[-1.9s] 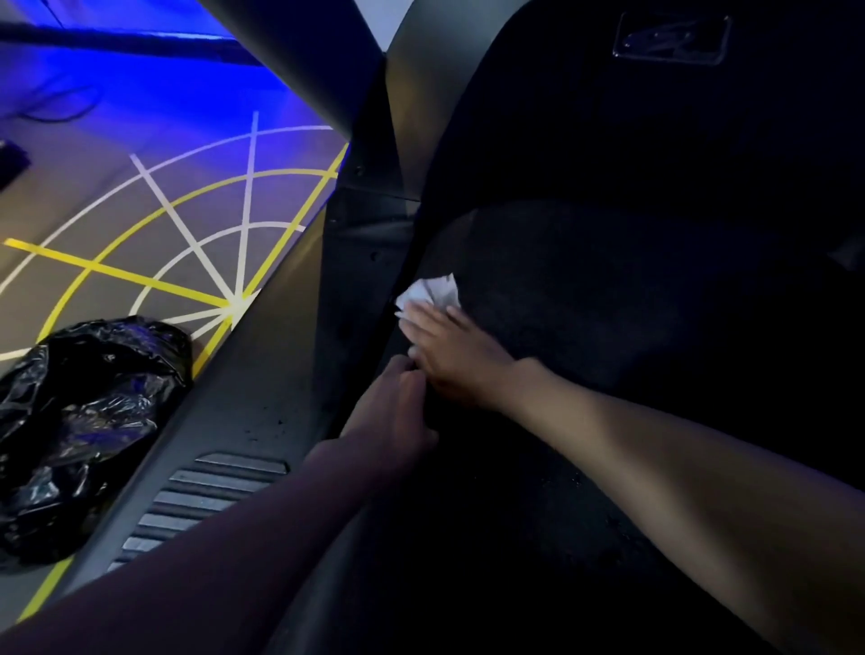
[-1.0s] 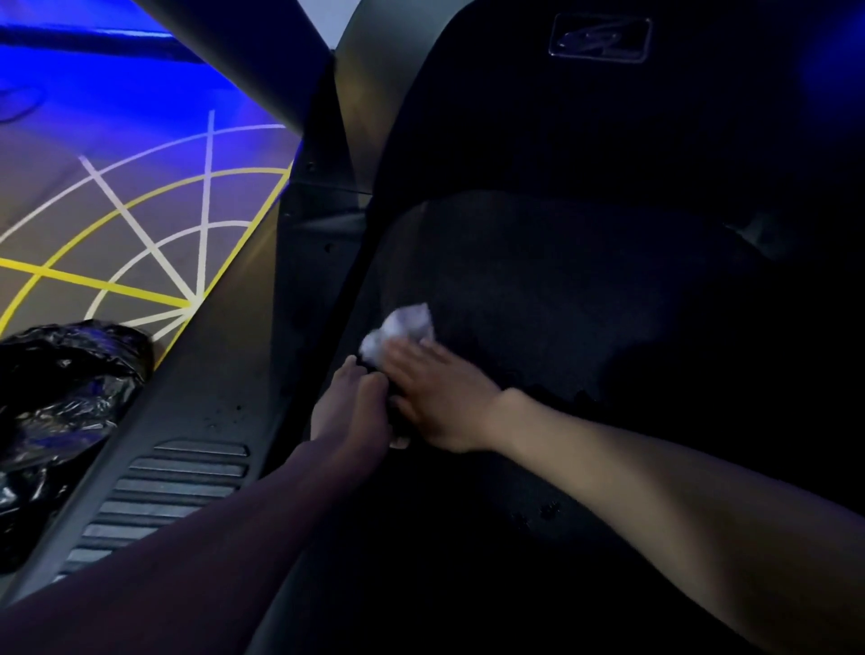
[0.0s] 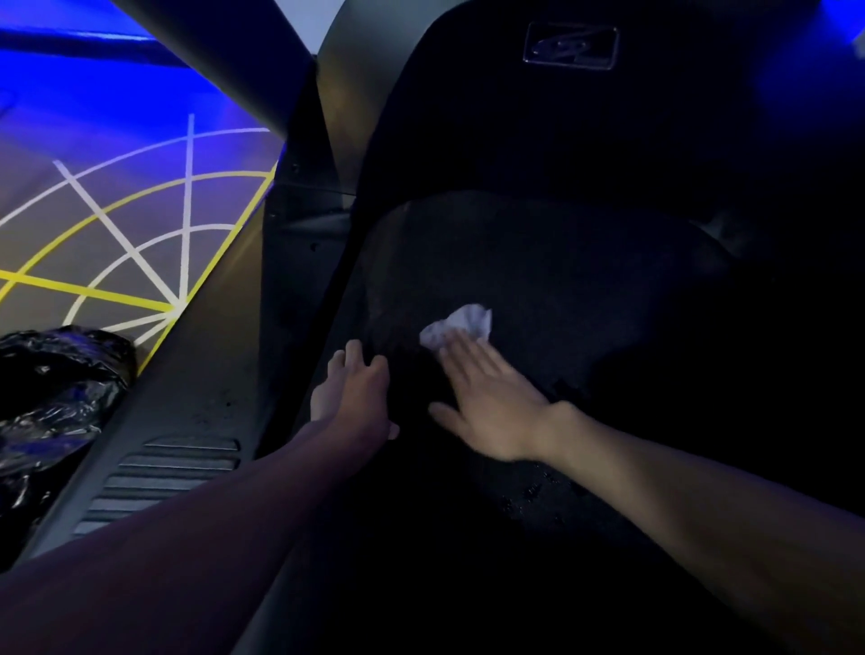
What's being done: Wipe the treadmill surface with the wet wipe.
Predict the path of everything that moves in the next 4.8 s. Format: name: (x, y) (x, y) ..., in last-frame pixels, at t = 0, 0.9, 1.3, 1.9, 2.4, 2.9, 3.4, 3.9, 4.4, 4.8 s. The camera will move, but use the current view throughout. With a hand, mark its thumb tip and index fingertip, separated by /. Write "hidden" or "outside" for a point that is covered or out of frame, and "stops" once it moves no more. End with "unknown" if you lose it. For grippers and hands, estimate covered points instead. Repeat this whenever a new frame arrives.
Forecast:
white wet wipe: (457, 328) (532, 322) (530, 338) (564, 344) (614, 348) (630, 387) (728, 373) (709, 416) (729, 417) (743, 465)
left hand: (393, 427)/(382, 376) (390, 419)/(397, 370) (486, 457)/(453, 356) (477, 456)/(481, 350) (474, 459)/(503, 357) (549, 496)/(545, 373) (593, 523)/(586, 391) (585, 514)/(588, 396) (609, 590)/(600, 450) (618, 593)/(603, 454)
right hand: (431, 400)/(444, 339) (497, 379)/(510, 329) (490, 387)/(501, 336) (537, 402)/(534, 347) (573, 398)/(579, 345) (610, 453)/(598, 391) (674, 394)/(702, 362) (669, 472)/(681, 417) (664, 457)/(685, 404) (693, 526)/(698, 450)

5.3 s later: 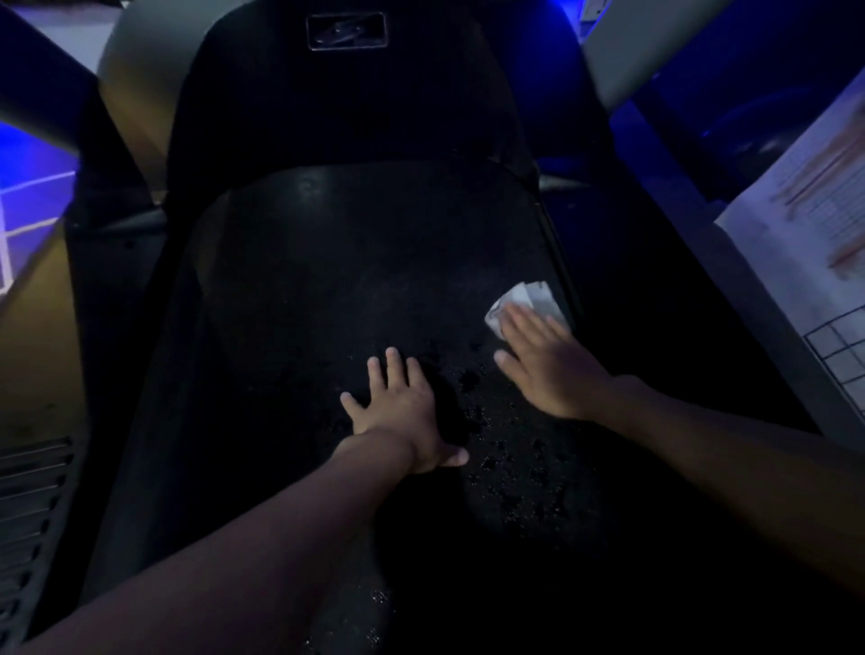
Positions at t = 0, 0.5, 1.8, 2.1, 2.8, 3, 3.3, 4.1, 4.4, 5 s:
white wet wipe: (526, 308) (464, 332) (402, 311) (384, 308) (298, 343) (292, 317) (256, 330) (160, 368) (157, 385) (209, 379)
left hand: (459, 456)/(407, 352) (412, 461)/(372, 359) (319, 460)/(259, 369) (321, 462)/(253, 382) (284, 479)/(202, 396) (251, 510)/(203, 396) (234, 508)/(166, 411) (238, 501)/(176, 447) (237, 501)/(156, 462) (235, 495)/(155, 463)
right hand: (496, 352)/(502, 309) (449, 396)/(445, 337) (377, 369)/(379, 319) (358, 363)/(362, 314) (276, 413)/(275, 356) (268, 378)/(275, 326) (233, 384)/(243, 334) (156, 435)/(135, 400) (167, 479)/(128, 414) (213, 445)/(192, 388)

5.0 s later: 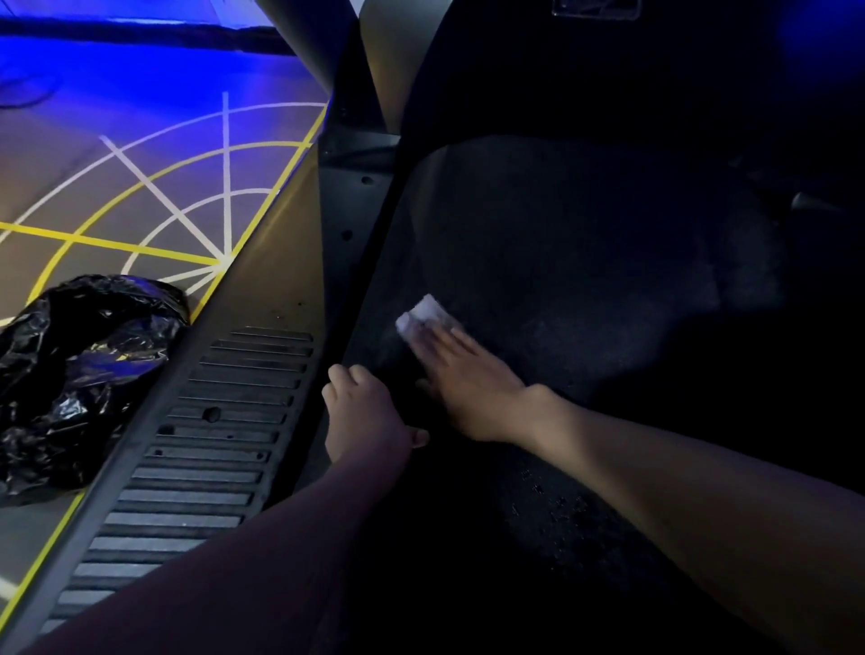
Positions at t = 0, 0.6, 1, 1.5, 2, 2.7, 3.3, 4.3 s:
white wet wipe: (424, 319) (494, 319) (511, 334) (511, 393) (571, 351) (624, 366) (655, 409) (800, 470)
left hand: (425, 427)/(369, 377) (427, 432)/(371, 378) (427, 434)/(393, 361) (424, 435)/(447, 355) (491, 473)/(443, 359) (482, 461)/(489, 369) (561, 491)/(556, 380) (609, 511)/(571, 391)
right hand: (416, 378)/(408, 323) (481, 372)/(474, 325) (495, 396)/(487, 344) (514, 472)/(495, 407) (555, 413)/(556, 355) (607, 431)/(604, 369) (639, 490)/(634, 417) (726, 521)/(752, 461)

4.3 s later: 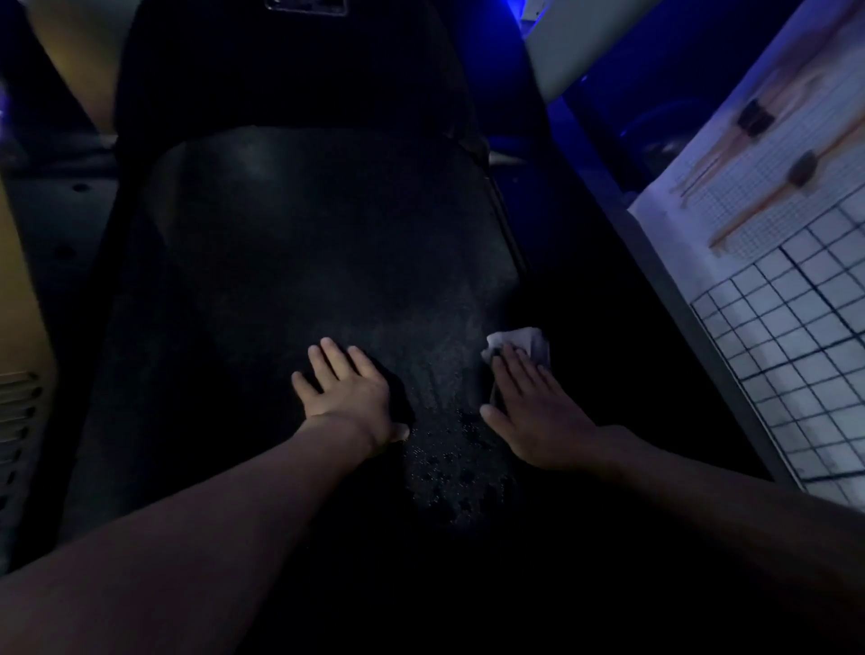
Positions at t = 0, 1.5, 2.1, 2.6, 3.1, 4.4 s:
white wet wipe: (518, 348) (501, 392) (519, 381) (489, 443) (475, 406) (402, 479)
left hand: (403, 432)/(351, 345) (478, 497)/(424, 392) (458, 539)/(416, 413) (457, 542)/(416, 414) (377, 553)/(398, 423) (382, 554)/(322, 433)
right hand: (484, 403)/(495, 354) (509, 418)/(501, 363) (545, 408)/(530, 352) (536, 463)/(490, 417) (516, 430)/(478, 380) (441, 477)/(393, 439)

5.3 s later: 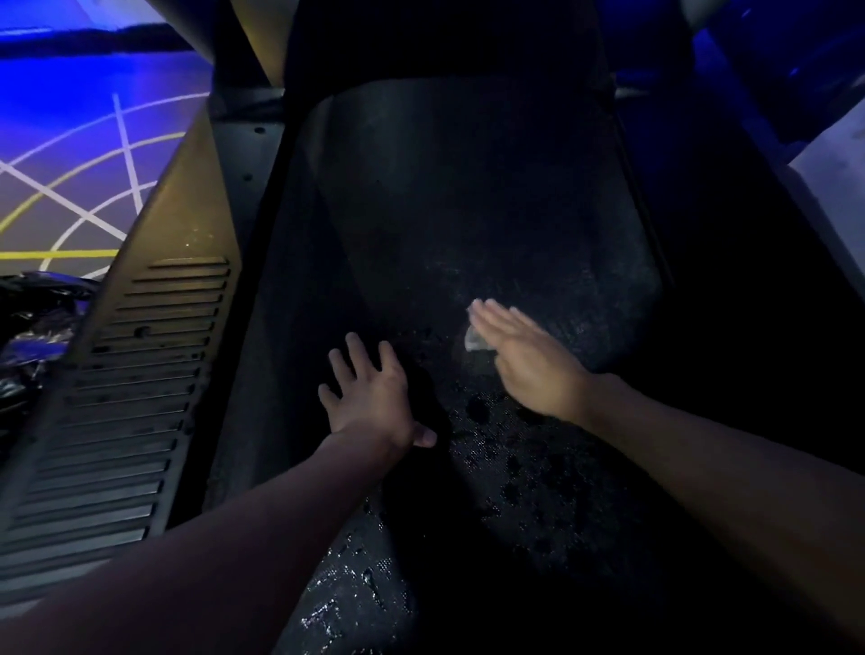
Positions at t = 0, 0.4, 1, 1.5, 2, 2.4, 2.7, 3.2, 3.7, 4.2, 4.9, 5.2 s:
white wet wipe: (480, 336) (460, 324) (409, 348) (405, 325) (346, 367) (339, 336) (323, 340) (294, 345) (262, 348) (244, 354) (266, 368) (258, 377)
left hand: (429, 440)/(380, 338) (383, 442)/(359, 339) (383, 442)/(344, 351) (382, 441)/(334, 348) (347, 454)/(294, 357) (347, 451)/(287, 372) (347, 455)/(289, 379) (347, 453)/(281, 370) (334, 483)/(282, 375) (339, 472)/(272, 372) (337, 476)/(281, 407) (340, 463)/(284, 402)
right hand: (504, 346)/(477, 297) (474, 333)/(465, 286) (427, 356)/(402, 315) (418, 335)/(407, 290) (370, 373)/(335, 332) (354, 341)/(334, 301) (344, 350)/(313, 307) (304, 349)/(288, 310) (276, 347)/(244, 322) (275, 357)/(245, 342) (274, 387)/(246, 358) (256, 380)/(276, 387)

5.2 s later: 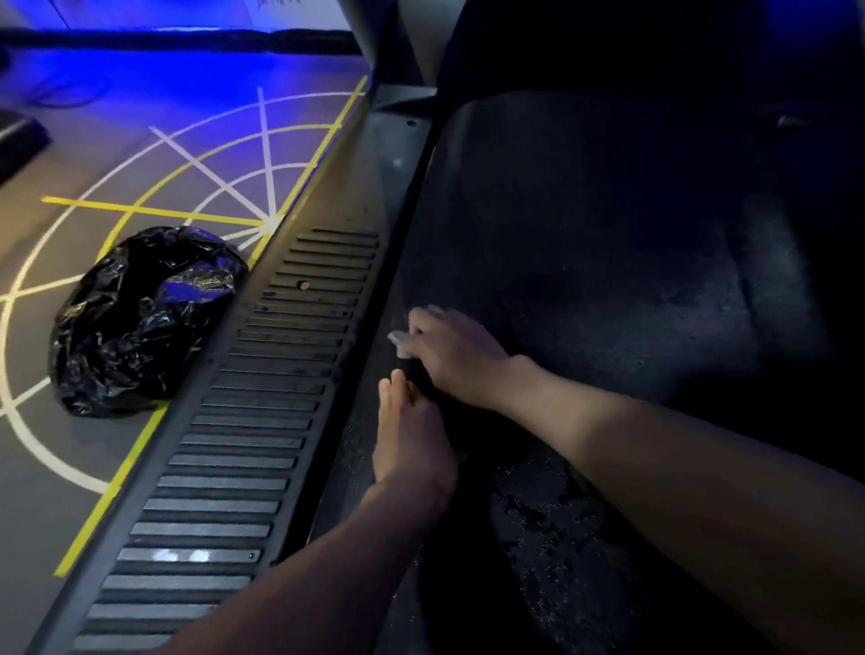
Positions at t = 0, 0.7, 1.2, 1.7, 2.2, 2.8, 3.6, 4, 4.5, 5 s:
white wet wipe: (401, 342) (432, 313) (438, 379) (491, 331) (502, 344) (545, 362) (602, 359) (613, 373) (625, 450) (696, 390)
left hand: (462, 440)/(414, 371) (455, 446)/(400, 374) (456, 449)/(399, 372) (465, 447)/(398, 376) (459, 446)/(430, 366) (463, 446)/(453, 362) (528, 502)/(496, 377) (534, 507)/(537, 377) (578, 507)/(537, 376) (609, 521)/(624, 392)
right hand: (401, 344)/(414, 355) (431, 318)/(440, 332) (462, 398)/(437, 389) (506, 337)/(491, 337) (525, 363)/(503, 358) (575, 376)/(537, 366) (632, 376)/(588, 358) (644, 391)/(607, 374) (664, 469)/(619, 455) (733, 408)/(699, 406)

